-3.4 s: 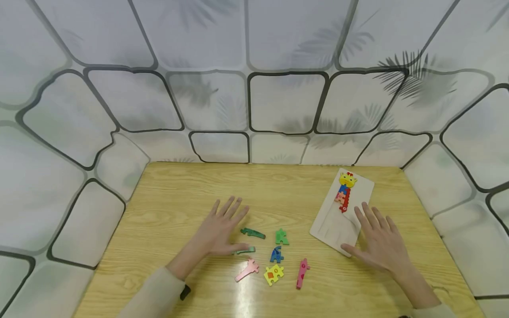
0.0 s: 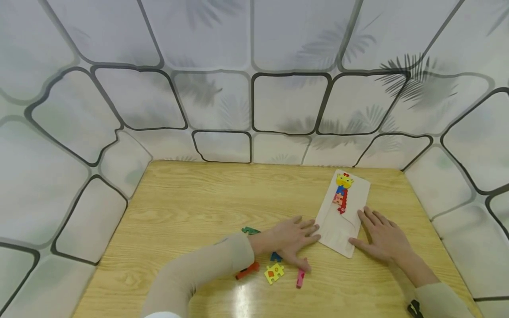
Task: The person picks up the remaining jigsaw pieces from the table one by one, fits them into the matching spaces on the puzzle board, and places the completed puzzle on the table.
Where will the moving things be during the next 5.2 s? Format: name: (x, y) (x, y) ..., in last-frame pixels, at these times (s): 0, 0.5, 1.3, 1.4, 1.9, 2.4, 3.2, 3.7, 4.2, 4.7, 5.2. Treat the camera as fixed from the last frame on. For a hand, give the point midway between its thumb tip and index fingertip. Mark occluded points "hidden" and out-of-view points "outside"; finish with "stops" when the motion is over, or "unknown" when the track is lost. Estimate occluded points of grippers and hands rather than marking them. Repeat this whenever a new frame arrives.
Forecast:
wooden giraffe puzzle board: (342, 213) (338, 213) (331, 212) (331, 212) (326, 211) (324, 210) (317, 211) (314, 210) stops
right hand: (354, 224) (351, 224) (345, 221) (345, 221) (341, 219) (336, 218) (329, 217) (325, 216) (323, 217) unknown

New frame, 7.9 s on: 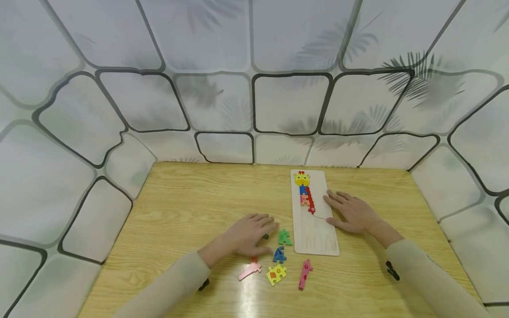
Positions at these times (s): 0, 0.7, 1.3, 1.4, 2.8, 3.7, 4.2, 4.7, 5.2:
light green jigsaw piece: (285, 238) (285, 238) (285, 238) (285, 238) (285, 238) (286, 227) (288, 222) (293, 217) (298, 217)
left hand: (277, 236) (282, 235) (283, 235) (282, 235) (283, 236) (284, 224) (286, 219) (291, 216) (296, 215)

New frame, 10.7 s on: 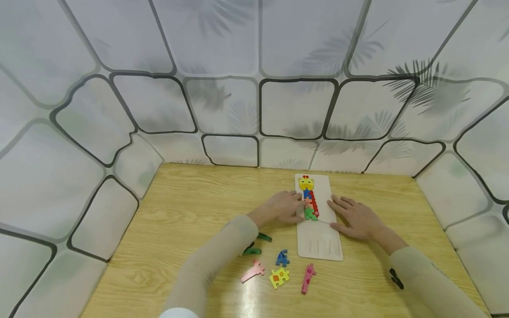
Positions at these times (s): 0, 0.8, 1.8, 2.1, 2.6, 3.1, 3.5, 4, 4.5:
left hand: (304, 213) (294, 213) (287, 228) (286, 232) (281, 235) (280, 240) (278, 241) (270, 242) (265, 246)

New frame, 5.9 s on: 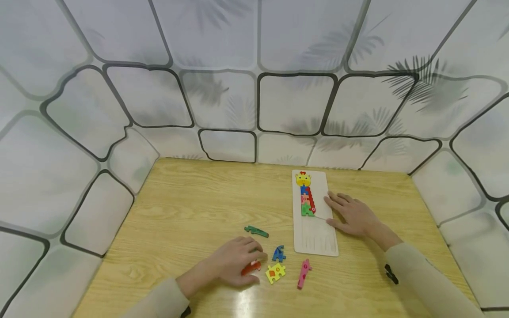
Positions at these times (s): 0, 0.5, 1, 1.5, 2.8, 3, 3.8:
left hand: (264, 268) (270, 273) (271, 276) stops

